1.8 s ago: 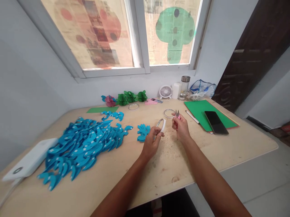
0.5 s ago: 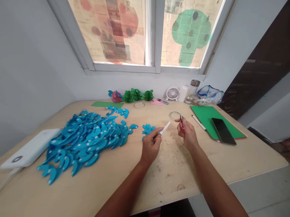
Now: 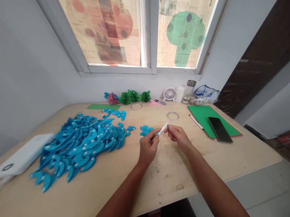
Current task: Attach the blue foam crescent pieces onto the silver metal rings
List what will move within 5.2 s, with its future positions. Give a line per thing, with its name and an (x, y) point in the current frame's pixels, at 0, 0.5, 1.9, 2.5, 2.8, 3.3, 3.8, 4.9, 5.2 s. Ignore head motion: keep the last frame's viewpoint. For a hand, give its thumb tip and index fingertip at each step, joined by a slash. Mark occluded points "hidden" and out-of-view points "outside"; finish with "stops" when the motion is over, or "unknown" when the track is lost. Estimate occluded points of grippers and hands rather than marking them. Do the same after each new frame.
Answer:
right hand: (169, 126)/(166, 134) (169, 126)/(166, 133) (166, 129)/(165, 133) (166, 129)/(165, 133) (166, 129)/(166, 132) (164, 131)/(165, 134) stops

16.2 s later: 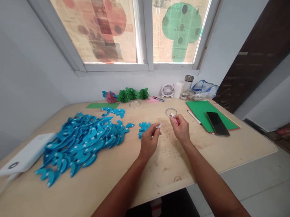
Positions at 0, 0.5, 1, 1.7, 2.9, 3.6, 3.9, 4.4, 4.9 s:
thin white tape roll: (157, 128) (170, 122) (169, 123) stops
pink thread snips: (175, 121) (180, 118) (171, 122) (163, 128) (160, 130) (161, 129) (162, 129) (163, 128) (165, 127)
small white tape piece: (172, 115) (178, 112) (168, 118) (159, 124) (156, 126) stops
left hand: (160, 130)/(161, 125) (177, 126)/(178, 125) (161, 128)/(162, 124) (156, 129)/(158, 129) (156, 128)/(156, 130) stops
right hand: (171, 119)/(172, 123) (176, 116)/(177, 120) (167, 122)/(169, 123) (159, 129)/(162, 127) (157, 131)/(159, 129) (158, 131)/(160, 129) (159, 130)/(161, 128) (160, 129)/(161, 128) (161, 127)/(163, 126)

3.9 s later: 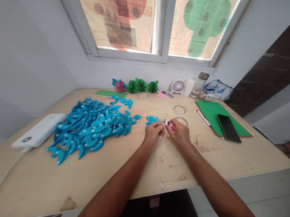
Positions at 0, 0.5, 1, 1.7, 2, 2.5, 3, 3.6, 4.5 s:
pink thread snips: (171, 126) (172, 125) (174, 124) (179, 121) (178, 123) (177, 127) (177, 127) (177, 127) hidden
right hand: (168, 126)/(169, 125) (169, 126)/(170, 124) (170, 124)/(172, 123) (177, 123)/(179, 123) (176, 123)/(178, 125) (177, 122)/(176, 121) (171, 126)/(168, 123) (170, 126)/(170, 127) (170, 125)/(171, 122)

